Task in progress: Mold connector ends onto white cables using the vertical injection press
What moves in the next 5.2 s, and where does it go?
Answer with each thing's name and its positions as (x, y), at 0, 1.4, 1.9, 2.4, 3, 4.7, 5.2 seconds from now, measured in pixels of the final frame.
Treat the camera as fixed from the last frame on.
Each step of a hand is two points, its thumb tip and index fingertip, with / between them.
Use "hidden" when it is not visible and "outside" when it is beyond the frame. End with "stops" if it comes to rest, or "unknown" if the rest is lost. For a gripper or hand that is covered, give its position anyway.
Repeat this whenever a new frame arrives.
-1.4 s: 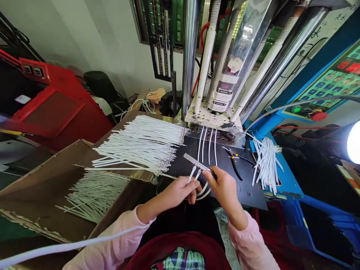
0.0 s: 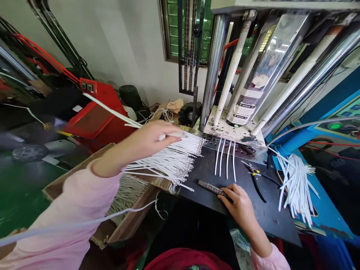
metal jig bar: (214, 189) (219, 191) (214, 189) (218, 191) (224, 193) (216, 189) (223, 192)
white cable: hidden (294, 212) (249, 237) (242, 240) stops
white cable: hidden hidden (237, 199) (217, 233) (222, 233) (228, 227) (228, 227)
white cable: hidden hidden hidden hidden hidden (203, 210) (194, 232)
white cable: hidden hidden hidden hidden hidden (263, 241) (256, 244)
left hand: (179, 140)/(183, 140) (193, 131)/(196, 132) (197, 155)/(202, 156) (213, 186)/(216, 188) (216, 189)/(217, 192) (180, 147)/(186, 143) (209, 184)/(211, 188)
right hand: (221, 196)/(220, 192) (272, 176)/(271, 173) (228, 193)/(225, 194) (226, 196)/(224, 194) (225, 169)/(221, 169) (234, 198)/(229, 198) (242, 197)/(240, 190)

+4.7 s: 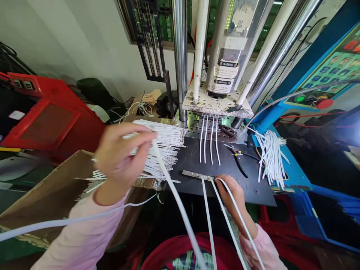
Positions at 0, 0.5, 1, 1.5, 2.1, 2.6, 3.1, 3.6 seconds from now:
metal jig bar: (201, 176) (208, 178) (210, 178) (211, 178) (211, 178) (210, 178) (207, 177) (201, 163)
white cable: (228, 221) (228, 221) (228, 221) (228, 221) (228, 221) (228, 221) (228, 221) (217, 189)
white cable: (209, 221) (209, 221) (209, 221) (209, 221) (209, 221) (209, 221) (209, 221) (193, 185)
white cable: (180, 204) (183, 222) (188, 215) (189, 206) (190, 206) (192, 204) (195, 189) (179, 190)
white cable: (241, 218) (234, 222) (243, 212) (243, 212) (243, 212) (243, 212) (243, 212) (225, 185)
black and yellow cutting pliers: (238, 156) (238, 156) (240, 154) (251, 153) (264, 135) stops
left hand: (148, 142)/(151, 137) (194, 173)/(196, 176) (194, 174)/(197, 177) (194, 172)/(197, 176) (194, 173)/(197, 176) (194, 178)/(198, 176) (191, 176)/(197, 177) (181, 165)/(187, 162)
right hand: (218, 181)/(215, 181) (226, 178)/(224, 172) (241, 155)/(241, 156) (255, 152)/(255, 156) (262, 137)/(263, 138) (236, 138)/(234, 134) (215, 118)/(216, 115) (222, 120)/(221, 124)

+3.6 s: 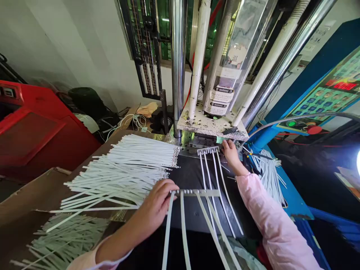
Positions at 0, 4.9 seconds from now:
white cable: (213, 232) (206, 173)
white cable: (184, 232) (199, 172)
white cable: (167, 231) (194, 172)
white cable: (223, 234) (212, 172)
left hand: (172, 196)/(179, 191) (156, 258)/(156, 235)
right hand: (218, 140)/(217, 143) (248, 236)/(244, 210)

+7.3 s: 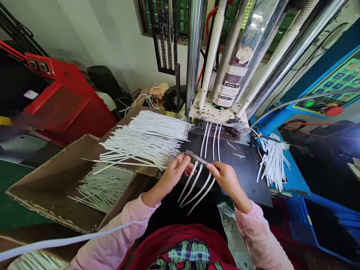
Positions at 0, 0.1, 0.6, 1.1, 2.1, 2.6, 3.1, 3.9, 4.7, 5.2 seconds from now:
small bunch of white cables: (197, 186) (197, 182) (201, 177) (201, 183) (201, 187) (200, 186) (199, 182) (197, 183) (193, 187) (193, 187)
left hand: (193, 158)/(195, 161) (199, 165)/(199, 175) (208, 180)/(207, 184) (209, 188)/(208, 197) (210, 175)/(210, 184) (210, 174)/(208, 184) (207, 173)/(205, 183) (208, 178)/(205, 183) (208, 177)/(207, 181) (205, 181)/(203, 181)
right hand: (207, 164)/(211, 175) (207, 163)/(211, 174) (211, 161)/(213, 170) (210, 166)/(214, 170) (215, 171)/(207, 168) (215, 174)/(212, 176) (214, 174)/(210, 174) (211, 174)/(209, 176) (209, 171)/(206, 173) (207, 173)/(205, 175)

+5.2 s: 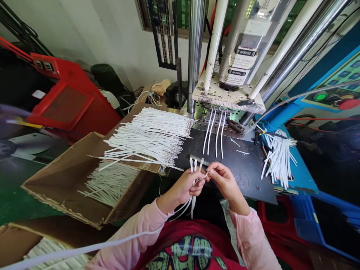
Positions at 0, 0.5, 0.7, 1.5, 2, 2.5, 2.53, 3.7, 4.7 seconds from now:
small bunch of white cables: (195, 184) (195, 182) (195, 179) (196, 173) (198, 172) (193, 176) (193, 176) hidden hidden
left hand: (207, 178)/(206, 178) (209, 171)/(204, 175) (208, 170)/(204, 177) (203, 170)/(204, 175) (200, 171)/(203, 176) (204, 169)/(201, 174) (204, 169)/(201, 173) (162, 169)/(172, 139) (159, 164)/(169, 138)
right hand: (210, 171)/(208, 172) (210, 169)/(207, 166) (208, 169)/(208, 171) (204, 169)/(205, 172) (203, 168)/(205, 170) (210, 165)/(210, 168) (212, 164)/(211, 167) (213, 168)/(211, 165) (212, 164)/(210, 164)

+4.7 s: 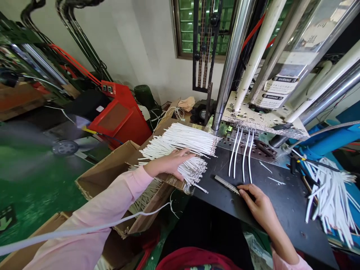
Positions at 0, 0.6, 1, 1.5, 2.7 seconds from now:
metal jig bar: (229, 186) (229, 185) (228, 184) (214, 173) hidden
large bundle of white cables: (174, 160) (175, 159) (171, 162) (167, 153) (167, 137)
left hand: (185, 180)/(195, 154) (183, 176)/(195, 155) (183, 170)/(187, 168) (184, 159)/(187, 153) (182, 134)/(174, 122)
right hand: (241, 190)/(237, 189) (241, 190)/(237, 189) (240, 191)/(238, 189) (203, 157)/(197, 149) (161, 149)/(160, 132)

